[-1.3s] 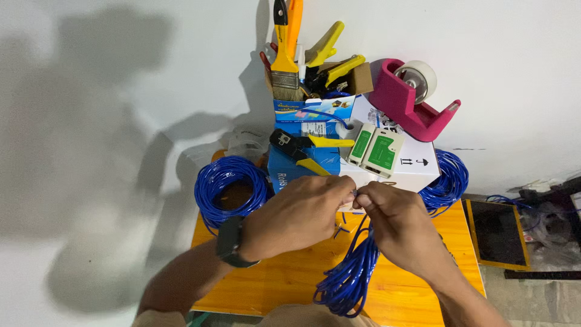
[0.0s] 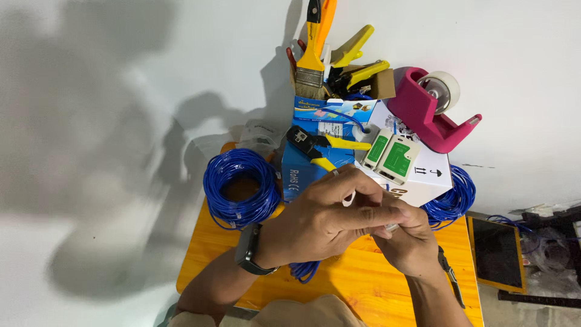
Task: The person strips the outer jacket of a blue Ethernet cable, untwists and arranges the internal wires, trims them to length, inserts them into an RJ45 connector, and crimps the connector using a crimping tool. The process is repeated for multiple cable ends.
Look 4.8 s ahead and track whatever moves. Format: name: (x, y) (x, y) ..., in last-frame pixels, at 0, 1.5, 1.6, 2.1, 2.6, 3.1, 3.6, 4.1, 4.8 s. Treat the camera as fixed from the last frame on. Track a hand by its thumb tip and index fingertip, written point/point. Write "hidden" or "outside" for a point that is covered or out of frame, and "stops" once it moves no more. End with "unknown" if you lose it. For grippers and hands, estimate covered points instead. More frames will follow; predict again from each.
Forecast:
yellow-handled crimping tool: (320, 148) (319, 150) (319, 152) (365, 188) (400, 218) (410, 216) (399, 213) (386, 212) (378, 210)
loose blue Ethernet cable bundle: (306, 269) (284, 244) (275, 259) (282, 281) (306, 280) (320, 279) (321, 284) (325, 253) (328, 252)
clear RJ45 connector: (390, 227) (307, 189) (310, 196) (340, 205) hidden hidden hidden hidden hidden
left hand: (379, 225)/(407, 216) (307, 202)/(319, 217) (305, 210)/(317, 222) (337, 216)/(348, 210) (351, 206)/(358, 201) (356, 210)/(364, 203) (350, 190)/(349, 205) (337, 194)/(338, 203) (328, 190)/(341, 186)
right hand: (374, 223)/(369, 218) (323, 180)/(328, 131) (324, 175)/(327, 132) (375, 219)/(368, 166) (414, 258)/(395, 210) (424, 255)/(399, 216) (412, 235)/(380, 208) (400, 235)/(365, 212) (388, 232)/(358, 208)

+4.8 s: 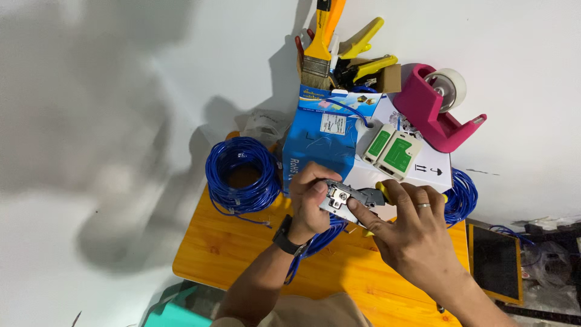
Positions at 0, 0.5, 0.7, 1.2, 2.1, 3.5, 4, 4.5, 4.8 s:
yellow-handled crimping tool: (368, 203) (366, 204) (363, 204) (368, 202) (369, 202) (324, 142) (318, 142) stops
loose blue Ethernet cable bundle: (318, 242) (321, 240) (322, 238) (321, 234) (320, 235) (313, 206) (313, 212) (340, 216) (343, 226)
clear RJ45 connector: hidden hidden hidden hidden hidden (293, 175) (302, 177) (331, 170) (360, 178)
left hand: (321, 182)/(335, 179) (321, 181)/(333, 179) (317, 183)/(329, 179) (318, 184)/(329, 179) (319, 190)/(328, 181) (282, 174)/(295, 172) (293, 176)/(310, 179) (319, 166)/(337, 169) (352, 170)/(366, 173)
right hand: (378, 227)/(349, 200) (378, 227)/(358, 191) (366, 231)/(382, 168) (389, 215)/(394, 174) (388, 207)/(394, 179) (321, 168)/(329, 122) (315, 164)/(325, 127) (351, 192)/(340, 195) (362, 202)/(358, 204)

